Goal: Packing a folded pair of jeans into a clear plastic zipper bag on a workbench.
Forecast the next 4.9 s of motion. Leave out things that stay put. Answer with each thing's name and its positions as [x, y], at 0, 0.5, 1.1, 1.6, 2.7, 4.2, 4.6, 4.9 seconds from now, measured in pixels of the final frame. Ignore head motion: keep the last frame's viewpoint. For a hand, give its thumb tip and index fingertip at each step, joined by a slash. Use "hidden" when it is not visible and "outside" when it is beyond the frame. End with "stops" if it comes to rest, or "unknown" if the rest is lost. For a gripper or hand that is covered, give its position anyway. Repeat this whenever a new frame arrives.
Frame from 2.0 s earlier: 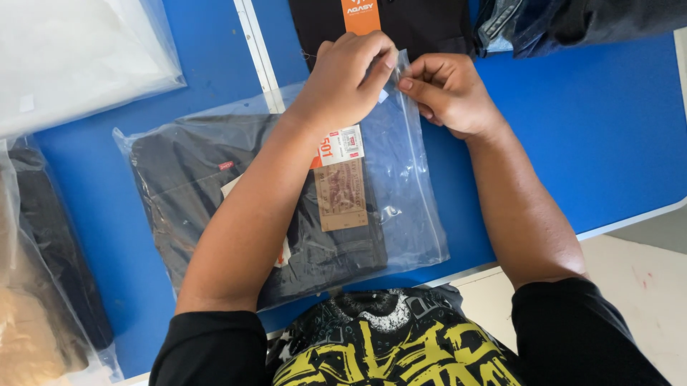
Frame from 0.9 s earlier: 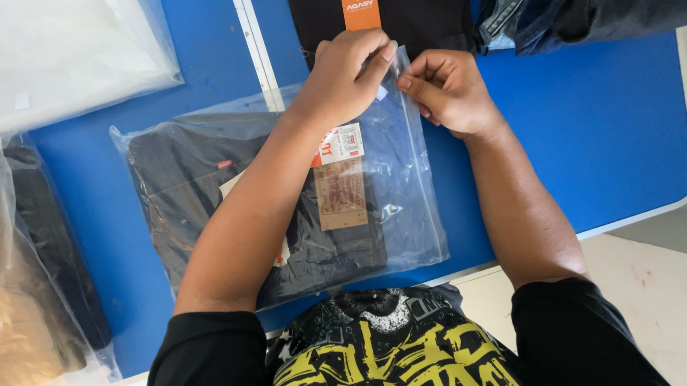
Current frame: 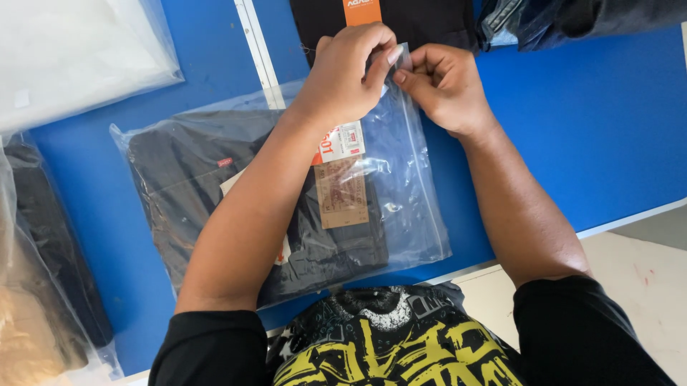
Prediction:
clear zipper bag with folded dark jeans: [290, 190] [290, 189] [289, 190] [290, 189] [273, 195] stops
left hand: [390, 57]/[390, 58] [395, 62]/[388, 67] [394, 60]/[385, 62] [393, 58]/[381, 63] [371, 57]/[359, 53] [370, 58]/[358, 58] stops
right hand: [397, 78]/[400, 79] [400, 86]/[401, 84] [399, 95]/[409, 102] [401, 102]/[406, 109] [367, 102]/[387, 117] [365, 123]/[409, 136] stops

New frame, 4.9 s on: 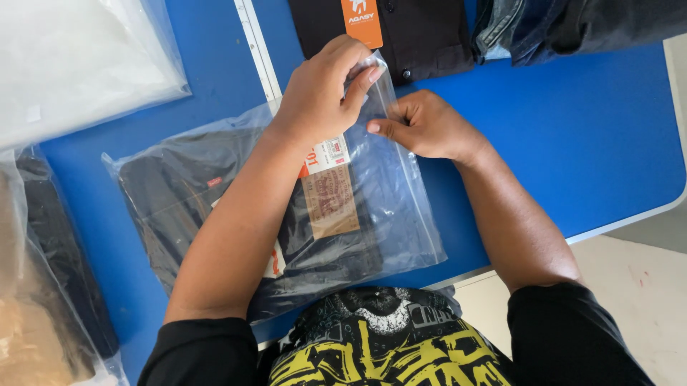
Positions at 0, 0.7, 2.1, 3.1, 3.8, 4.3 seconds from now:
left hand: [376, 72]/[364, 71] [373, 70]/[362, 70] [374, 65]/[361, 68] [372, 66]/[361, 70] [375, 69]/[365, 67] [385, 101]/[369, 97]
right hand: [370, 128]/[410, 145] [368, 146]/[415, 155] [383, 174]/[422, 167] [377, 154]/[417, 160] [375, 122]/[392, 145] [376, 113]/[389, 127]

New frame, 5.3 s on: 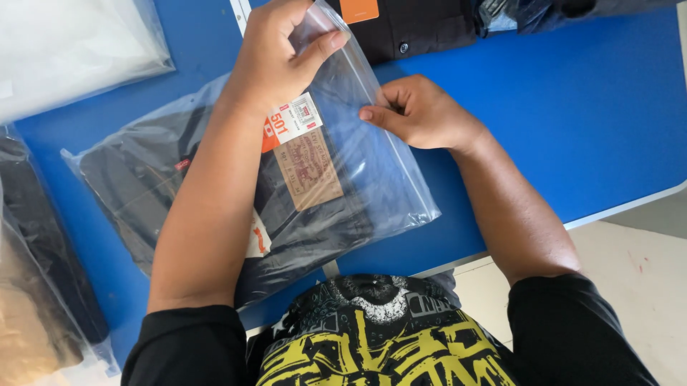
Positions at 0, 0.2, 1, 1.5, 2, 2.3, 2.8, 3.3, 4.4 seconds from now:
clear zipper bag with folded dark jeans: [255, 178] [255, 179] [253, 180] [253, 179] [252, 179] [251, 181] [246, 179] [247, 179] [241, 176]
left hand: [343, 38]/[327, 32] [342, 37]/[326, 36] [348, 44]/[328, 41] [350, 42]/[332, 35] [348, 46]/[334, 33] [349, 46]/[341, 26] [349, 44]/[334, 38] [346, 39]/[329, 31] [325, 22]/[316, 6]
right hand: [364, 117]/[389, 134] [361, 133]/[394, 139] [358, 119]/[392, 139] [366, 111]/[384, 134] [365, 98]/[368, 109] [362, 91]/[370, 108] [344, 72]/[364, 91] [346, 88]/[370, 104] [349, 116]/[386, 125]

